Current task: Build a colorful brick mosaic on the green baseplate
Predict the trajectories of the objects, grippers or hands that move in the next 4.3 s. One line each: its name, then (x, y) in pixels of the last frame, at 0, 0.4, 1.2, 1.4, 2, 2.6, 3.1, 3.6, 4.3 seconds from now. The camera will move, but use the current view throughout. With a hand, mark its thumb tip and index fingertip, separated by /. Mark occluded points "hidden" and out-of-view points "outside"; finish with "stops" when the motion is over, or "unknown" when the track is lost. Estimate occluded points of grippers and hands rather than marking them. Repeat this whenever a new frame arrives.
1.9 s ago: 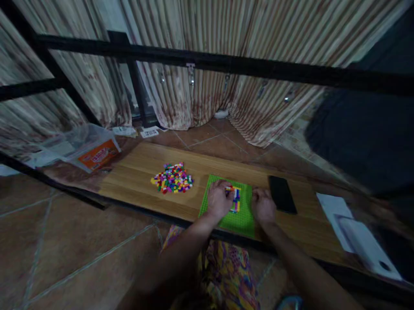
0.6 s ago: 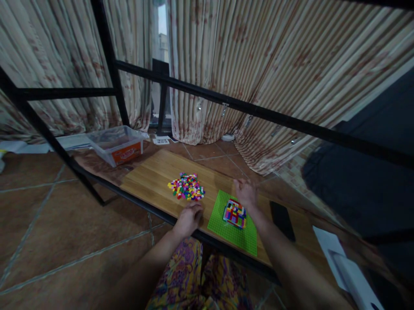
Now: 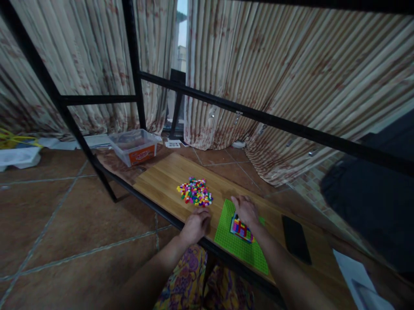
small pink brick: hidden hidden hidden hidden (212, 207) (255, 223) (252, 220) stops
left hand: (209, 221)/(213, 222) (174, 198)/(178, 191) (178, 191)/(180, 186) stops
right hand: (233, 197)/(235, 200) (229, 201)/(227, 203) (192, 203)/(190, 202) (189, 202)/(189, 201) (212, 207)/(210, 206) (259, 225)/(255, 222) (255, 223)/(251, 220) (253, 223)/(251, 219) (255, 219)/(254, 216)

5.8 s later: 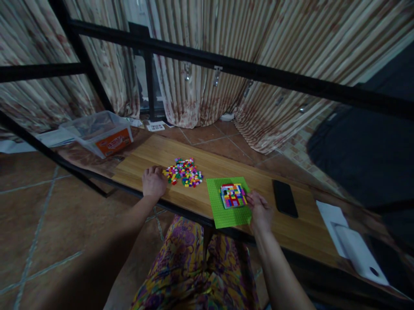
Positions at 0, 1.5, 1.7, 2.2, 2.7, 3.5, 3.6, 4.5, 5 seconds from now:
small yellow brick: hidden (204, 193) (228, 196) (242, 194) (241, 193) (245, 191) (242, 190) hidden hidden
right hand: (253, 193)/(251, 193) (206, 195)/(203, 196) (230, 199)/(228, 196) (244, 195)/(243, 195) (243, 194)/(243, 194) (248, 189)/(245, 191) (244, 188)/(242, 191) (242, 189)/(240, 192) (226, 174)/(231, 171)

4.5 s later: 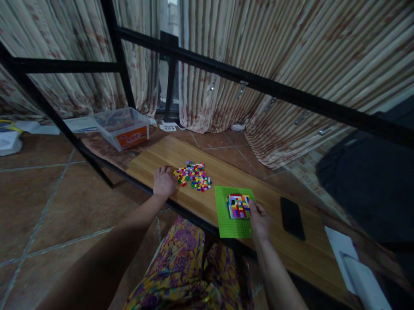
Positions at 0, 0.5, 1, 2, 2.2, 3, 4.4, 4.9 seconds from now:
small red brick: hidden hidden hidden (185, 188) (183, 187) (245, 203) (251, 205) (248, 202)
right hand: (251, 201)/(247, 203) (236, 183)/(240, 181) (229, 183)/(236, 182) (183, 188)/(180, 185) (184, 188)/(180, 188) (247, 207)/(246, 204) (253, 206)/(252, 207) (249, 203)/(249, 203)

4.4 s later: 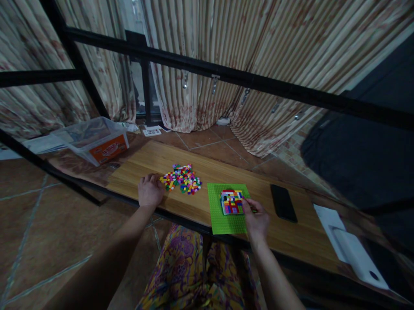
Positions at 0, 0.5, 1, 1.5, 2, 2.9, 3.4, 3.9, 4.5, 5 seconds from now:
small dark red brick: hidden hidden hidden hidden hidden hidden (194, 194) (205, 205) (237, 202) (237, 200)
right hand: (244, 200)/(244, 200) (240, 198)/(241, 197) (240, 198)/(240, 197) (259, 194)/(253, 194) (200, 197)/(195, 195) (193, 193)/(190, 194) (197, 198)/(191, 197) (209, 207)/(203, 207) (241, 205)/(239, 202) (238, 202)/(237, 199)

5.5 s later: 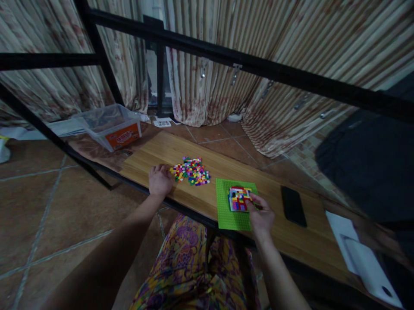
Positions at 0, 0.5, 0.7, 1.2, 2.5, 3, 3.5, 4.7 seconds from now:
right hand: (248, 200)/(249, 196) (248, 197)/(248, 195) (247, 197)/(247, 195) (247, 197)/(246, 196) (251, 175)/(249, 175) (236, 173)/(236, 175) (192, 186)/(190, 184) (196, 185)/(195, 183)

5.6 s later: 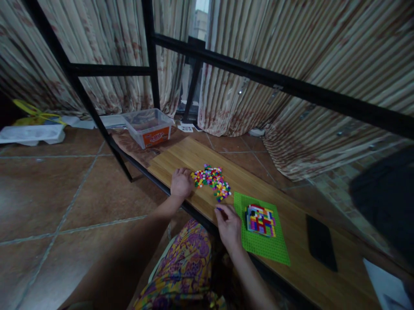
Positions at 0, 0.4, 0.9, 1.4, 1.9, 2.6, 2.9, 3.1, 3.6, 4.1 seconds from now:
small blue brick: (216, 208) (218, 205) (222, 209) (259, 223) (259, 218) (268, 219) (267, 213) hidden hidden hidden
right hand: (218, 210)/(214, 208) (220, 209)/(216, 207) (224, 211)/(220, 207) (262, 228)/(256, 220) (263, 221)/(259, 218) (273, 221)/(267, 219) (270, 215)/(272, 211) (266, 215)/(269, 211) stops

